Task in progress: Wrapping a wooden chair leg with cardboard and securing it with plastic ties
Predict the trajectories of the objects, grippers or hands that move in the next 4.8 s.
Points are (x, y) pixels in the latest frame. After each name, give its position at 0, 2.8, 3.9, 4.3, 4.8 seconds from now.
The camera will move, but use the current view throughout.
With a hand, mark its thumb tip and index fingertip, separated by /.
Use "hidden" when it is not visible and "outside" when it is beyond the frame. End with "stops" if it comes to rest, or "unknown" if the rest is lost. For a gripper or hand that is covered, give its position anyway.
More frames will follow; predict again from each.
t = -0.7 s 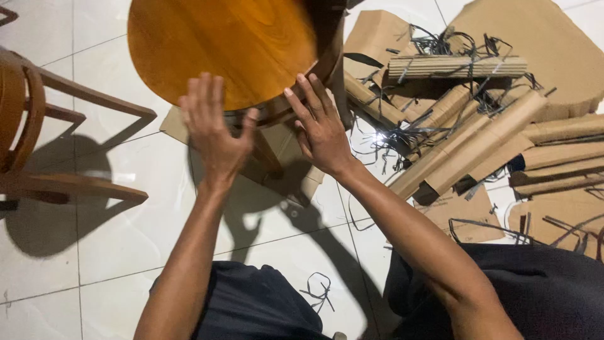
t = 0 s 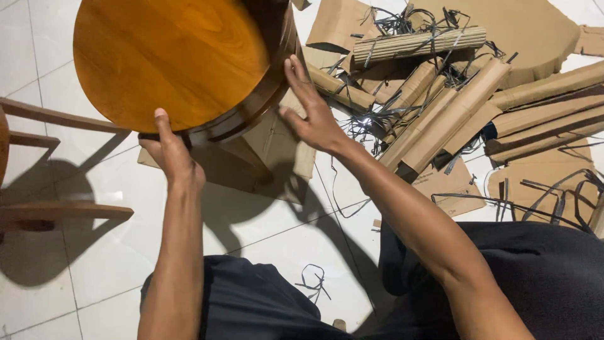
round-seat wooden chair: (179, 55) (197, 30) stops
curled corrugated cardboard sleeve: (420, 45) (420, 45) (428, 37) (443, 38) (438, 46)
left hand: (160, 115)/(152, 117) (305, 305)/(310, 302) (316, 257)/(317, 240) (324, 233)/(324, 232) (321, 234)/(330, 212)
right hand: (280, 110)/(287, 62) (338, 45)/(342, 36) (406, 77)/(406, 66) (425, 78)/(411, 63) (438, 69)/(434, 37)

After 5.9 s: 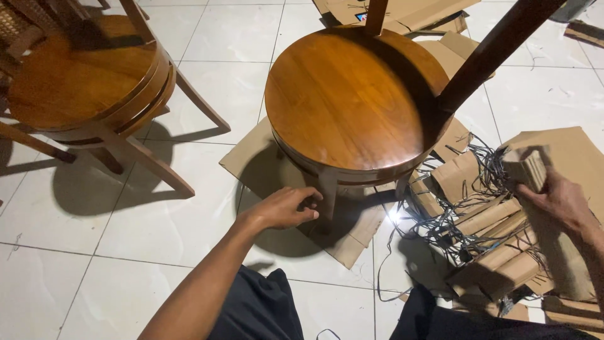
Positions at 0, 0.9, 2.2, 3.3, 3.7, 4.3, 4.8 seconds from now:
curled corrugated cardboard sleeve: (547, 212) (370, 242) (335, 208) (334, 208) (332, 199) (338, 206) (336, 196)
left hand: (312, 215)/(317, 201) (362, 257)/(372, 198) (305, 204)/(297, 204) (322, 209)/(317, 209) (333, 195)/(321, 182) (349, 203)/(333, 182) (326, 198)/(324, 200)
right hand: (522, 189)/(540, 169) (380, 258)/(368, 231) (363, 208)/(371, 205) (345, 201)/(346, 201) (332, 201)/(340, 200) (337, 203)/(343, 207) (327, 206)/(344, 193)

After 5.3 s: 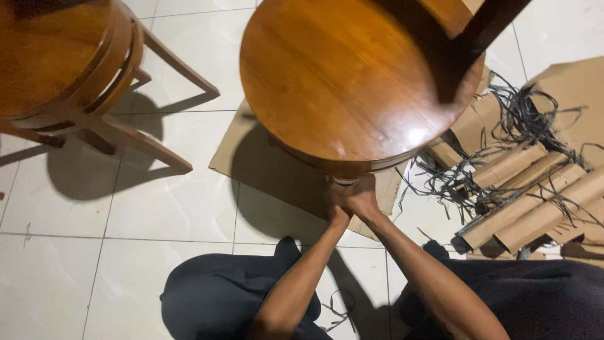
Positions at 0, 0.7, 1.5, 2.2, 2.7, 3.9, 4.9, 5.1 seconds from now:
curled corrugated cardboard sleeve: (345, 185) (327, 187) (328, 188) (328, 189) (330, 187) (330, 187) (334, 194) (332, 193)
left hand: (330, 176)/(326, 178) (354, 167)/(338, 159) (335, 180)/(316, 173) (331, 177)/(307, 180) (319, 177)/(311, 175) (334, 177)/(315, 176) (348, 187)/(333, 187) (348, 186)/(334, 182)
right hand: (327, 174)/(348, 160) (330, 165)/(350, 153) (327, 171)/(343, 156) (325, 177)/(336, 160) (324, 178)/(333, 161) (326, 181)/(329, 164) (441, 173)/(448, 153) (441, 140)/(449, 133)

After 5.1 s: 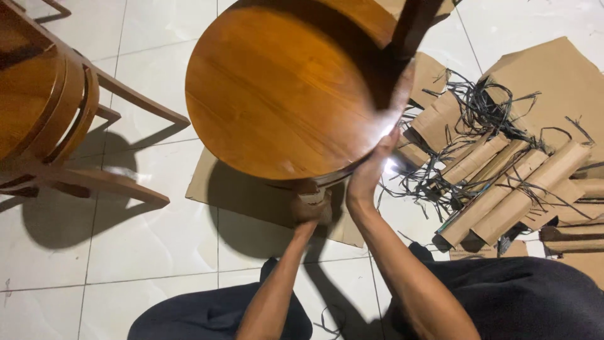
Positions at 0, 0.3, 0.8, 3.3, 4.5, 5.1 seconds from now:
round-seat wooden chair: (298, 85) (272, 69) (251, 89) (251, 77) stops
curled corrugated cardboard sleeve: (314, 202) (301, 187) (297, 196) (296, 204) (291, 183) (291, 183)
black plastic tie: hidden hidden hidden (301, 186) (298, 174) (291, 183)
left hand: (328, 192)/(314, 191) (304, 174)/(289, 171) (292, 199)/(273, 192) (274, 167)/(282, 169) (272, 184)/(277, 185) (282, 189)/(289, 196)
right hand: (388, 137)/(401, 128) (356, 127)/(370, 110) (402, 154)/(402, 149) (284, 195)/(291, 172) (314, 173)/(317, 175) (297, 183)/(300, 186)

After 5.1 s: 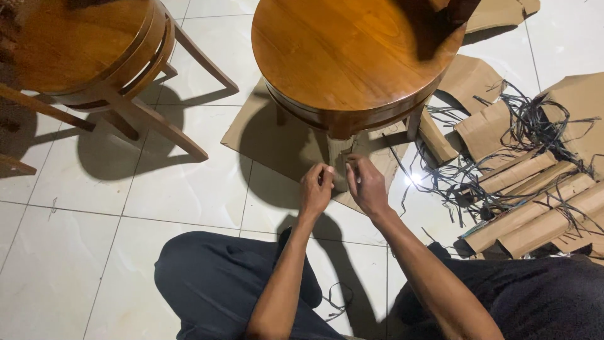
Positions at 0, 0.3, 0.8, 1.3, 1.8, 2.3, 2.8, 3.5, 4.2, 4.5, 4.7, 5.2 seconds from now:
black plastic tie: (340, 164) (342, 169) (338, 162) (336, 163) (338, 159) (346, 159) (347, 162) (356, 156) (345, 156) stops
left hand: (330, 168)/(333, 177) (333, 176)/(336, 185) (345, 183)/(346, 189) (345, 173)/(346, 185) (338, 162)/(334, 173) (352, 171)/(343, 182) (343, 163)/(340, 166) (351, 157)/(348, 173) (328, 160)/(329, 160) (319, 163)/(318, 163) (321, 166)/(317, 169) (341, 161)/(333, 174)
right hand: (347, 164)/(349, 168) (348, 169)/(346, 161) (344, 158)/(345, 158) (337, 170)/(334, 162) (340, 162)/(338, 162) (354, 163)/(351, 161) (354, 168)/(354, 165) (357, 162)/(358, 166) (370, 151)/(365, 155) (371, 148)/(368, 146) (367, 144)/(363, 141) (373, 144)/(366, 142)

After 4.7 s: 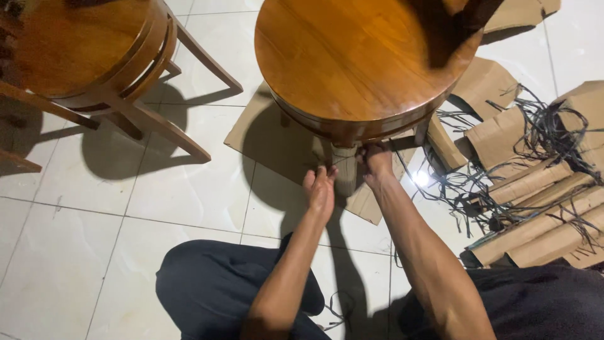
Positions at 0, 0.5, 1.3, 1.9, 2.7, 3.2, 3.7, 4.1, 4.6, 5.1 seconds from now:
left hand: (323, 168)/(319, 170) (343, 163)/(335, 177) (343, 164)/(334, 175) (348, 157)/(342, 167) (347, 160)/(344, 168) (348, 161)/(346, 166) (345, 165)/(345, 172) (345, 167)/(345, 174) (344, 164)/(344, 175) (339, 161)/(345, 168)
right hand: (370, 145)/(366, 142) (376, 145)/(369, 144) (361, 160)/(364, 167) (352, 166)/(348, 168) (348, 171)/(345, 173) (352, 162)/(355, 167) (357, 161)/(358, 165) (356, 160)/(355, 159) (353, 160)/(350, 159) (350, 161)/(349, 159)

